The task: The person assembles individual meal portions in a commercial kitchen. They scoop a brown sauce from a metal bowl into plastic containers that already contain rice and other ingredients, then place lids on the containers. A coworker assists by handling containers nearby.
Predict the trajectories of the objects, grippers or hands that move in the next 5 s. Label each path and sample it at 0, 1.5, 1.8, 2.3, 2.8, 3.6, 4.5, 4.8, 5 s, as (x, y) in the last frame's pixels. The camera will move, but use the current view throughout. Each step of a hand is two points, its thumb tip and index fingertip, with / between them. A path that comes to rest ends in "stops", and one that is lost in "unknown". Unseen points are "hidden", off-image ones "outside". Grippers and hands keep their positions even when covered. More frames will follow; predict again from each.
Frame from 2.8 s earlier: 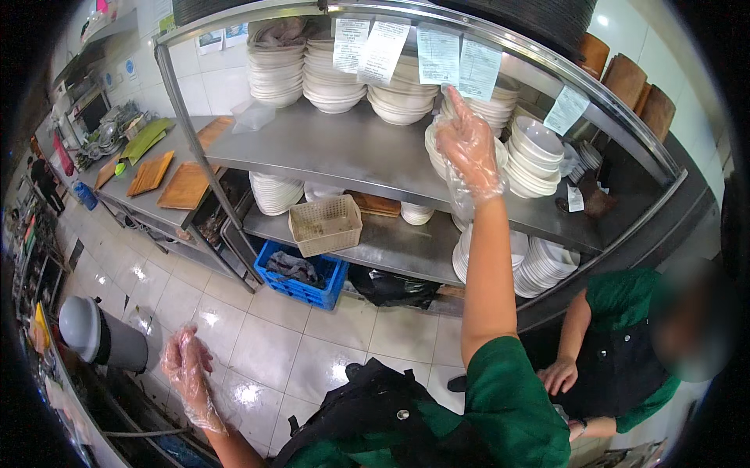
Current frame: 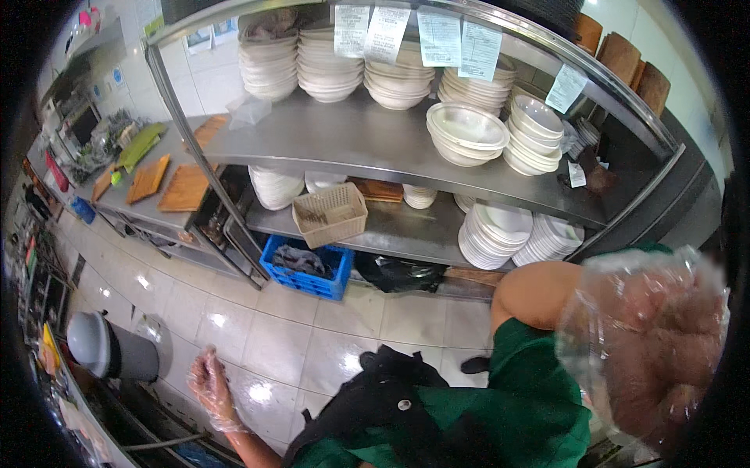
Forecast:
left hand: (212, 355)/(216, 354) outside outside outside unknown

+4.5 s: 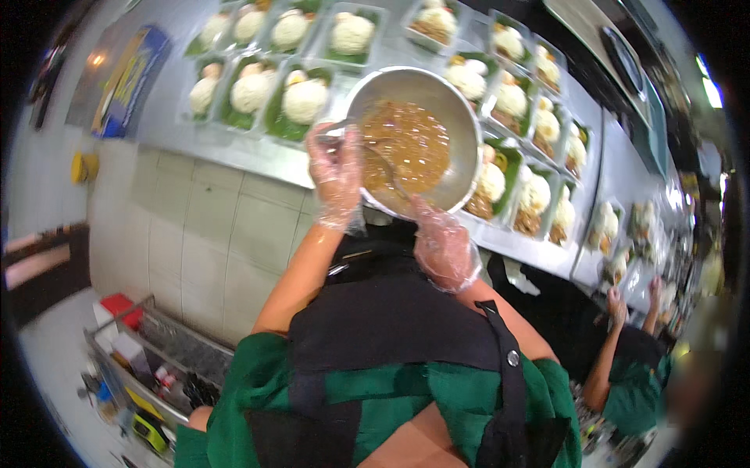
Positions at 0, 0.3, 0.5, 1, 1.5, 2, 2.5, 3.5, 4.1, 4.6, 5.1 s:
metal serving ladle: (393, 183) (400, 183) (402, 186) (431, 181) (540, 79) (531, 60) (543, 53) (405, 177) (396, 179) (429, 185) (494, 200)
metal tongs: (349, 135) (363, 128) (359, 128) (338, 127) (333, 132) (326, 140) (335, 136) stops
left hand: (350, 135)/(330, 123) (338, 135)/(318, 123) (328, 133)/(309, 122) (311, 140)/(296, 136) (297, 157)/(283, 153) (290, 165)/(278, 162) (299, 157)/(287, 151) (321, 139)/(303, 133) (326, 142)/(307, 136) (310, 144)/(294, 141) (298, 149)/(283, 147)
right hand: (426, 228)/(416, 196) (417, 214)/(405, 199) (418, 211)/(403, 200) (456, 209)/(441, 199) (563, 131)/(550, 113) (550, 84)/(542, 75) (565, 84)/(558, 75) (451, 205)/(436, 186) (432, 200)/(421, 189) (465, 206)/(453, 198) (521, 223)/(512, 215)

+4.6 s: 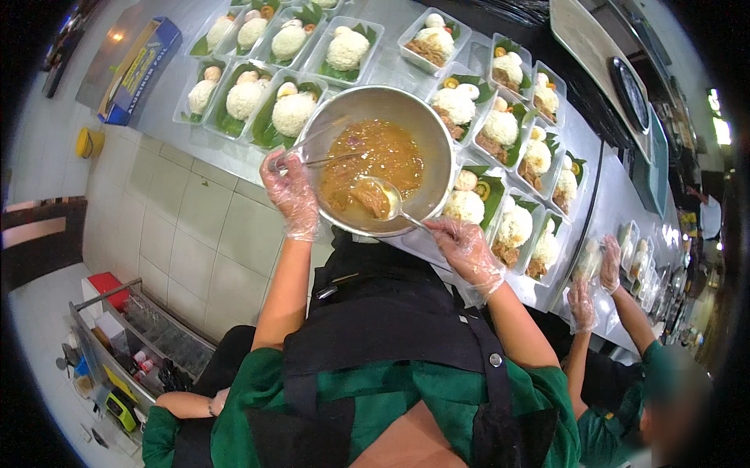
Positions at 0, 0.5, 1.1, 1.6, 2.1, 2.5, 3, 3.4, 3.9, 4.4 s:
metal serving ladle: (400, 212) (461, 235) (487, 105) (474, 135) (464, 142) (407, 196) (384, 208) (370, 211) (377, 219) (433, 224)
left hand: (294, 156)/(280, 151) (283, 159)/(270, 155) (277, 167)/(265, 164) (274, 165)/(261, 162) (284, 162)/(271, 156) (292, 156)/(276, 151) (281, 150)/(268, 144) (281, 147)/(270, 142) (288, 155)/(276, 151) (272, 152)/(266, 152)
right hand: (438, 236)/(429, 225) (495, 259)/(487, 250) (523, 135)/(514, 128) (503, 156)/(495, 147) (503, 164)/(497, 155) (443, 215)/(437, 206) (413, 246)/(406, 228) (398, 237)/(390, 229) (405, 236)/(397, 229) (466, 259)/(458, 245)

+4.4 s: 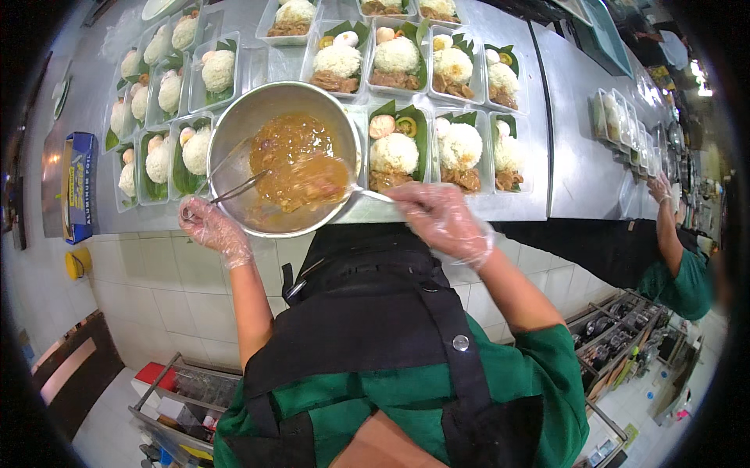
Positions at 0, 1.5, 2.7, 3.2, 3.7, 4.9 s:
metal serving ladle: (353, 188) (289, 157) (289, 199) (302, 173) (317, 18) (409, 7)
metal tongs: (229, 181) (212, 204) (220, 189) (221, 187) (228, 185) (225, 194)
left hand: (192, 200)/(191, 200) (195, 209)/(186, 212) (193, 199)/(190, 205) (188, 207)/(188, 211) (186, 214)/(190, 215) (184, 214)/(183, 216)
right hand: (404, 207)/(392, 197) (327, 159)/(319, 154) (333, 194)/(320, 190) (349, 164)/(337, 162) (348, 20)/(346, 21) (445, 16)/(440, 13)

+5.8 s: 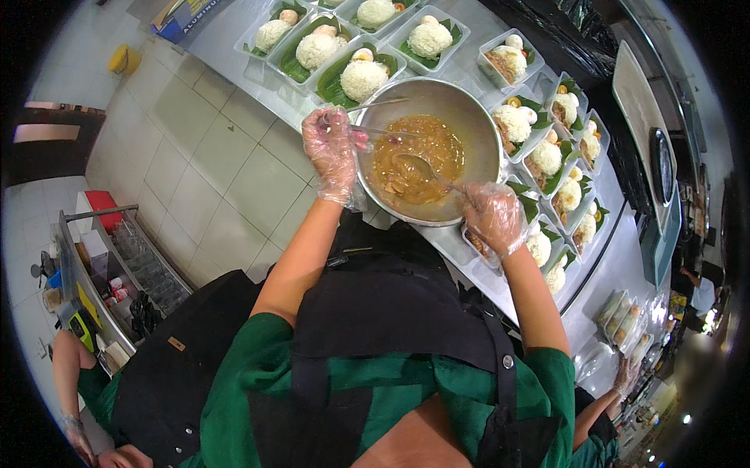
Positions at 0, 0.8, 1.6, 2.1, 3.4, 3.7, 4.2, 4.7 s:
metal serving ladle: (435, 177) (421, 196) (411, 194) (426, 197) (511, 246) stops
metal tongs: (370, 118) (374, 123) (377, 123) (378, 119) (384, 142) (377, 145) (379, 145) (376, 133)
left hand: (338, 114)/(327, 110) (331, 111)/(323, 108) (334, 111)/(328, 109) (335, 107)/(329, 105) (368, 145)/(355, 130) (365, 146)/(353, 132) (352, 151)/(339, 139) (353, 153)/(338, 137)
right hand: (471, 202)/(468, 191) (438, 230)/(438, 222) (435, 233)/(435, 218) (450, 233)/(445, 226) (524, 272)/(528, 258) (523, 276)/(526, 264) (526, 271)/(523, 264) (527, 279)/(523, 275)

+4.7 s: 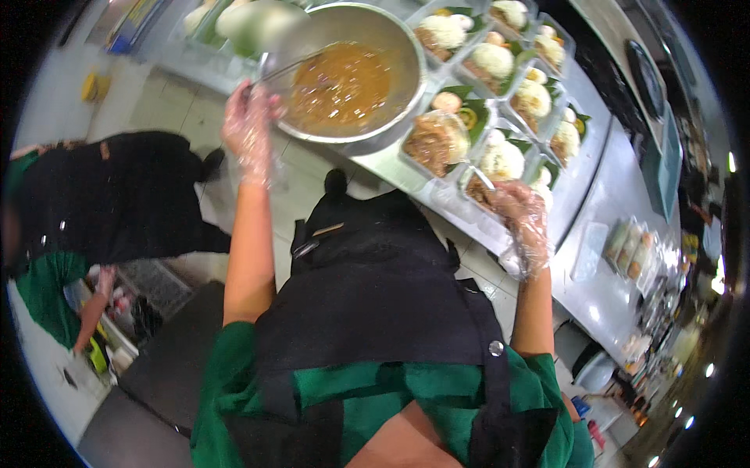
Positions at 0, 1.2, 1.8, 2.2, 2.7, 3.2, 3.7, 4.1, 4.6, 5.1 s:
metal serving ladle: (469, 163) (488, 101) (347, 96) (348, 91) (338, 118) (333, 118) (328, 119) (339, 113) (425, 136) (538, 233)
metal tongs: (281, 69) (285, 77) (254, 60) (275, 59) (291, 68) (301, 74) (292, 79) (288, 82) (283, 76) (292, 73)
left hand: (259, 93)/(248, 84) (255, 86)/(243, 77) (228, 69)/(215, 59) (226, 66)/(223, 66) (252, 75)/(248, 73) (254, 82)/(247, 81) (244, 83)/(236, 83) (237, 87)/(233, 85) (237, 88)/(231, 81) (254, 86)/(242, 77)
right hand: (495, 193)/(491, 191) (523, 137)/(518, 130) (385, 106)/(384, 102) (382, 109)/(377, 95) (378, 140)/(375, 132) (374, 144)/(366, 130) (361, 135)/(355, 127) (369, 134)/(367, 134) (461, 174)/(452, 166) (553, 265)/(552, 258)

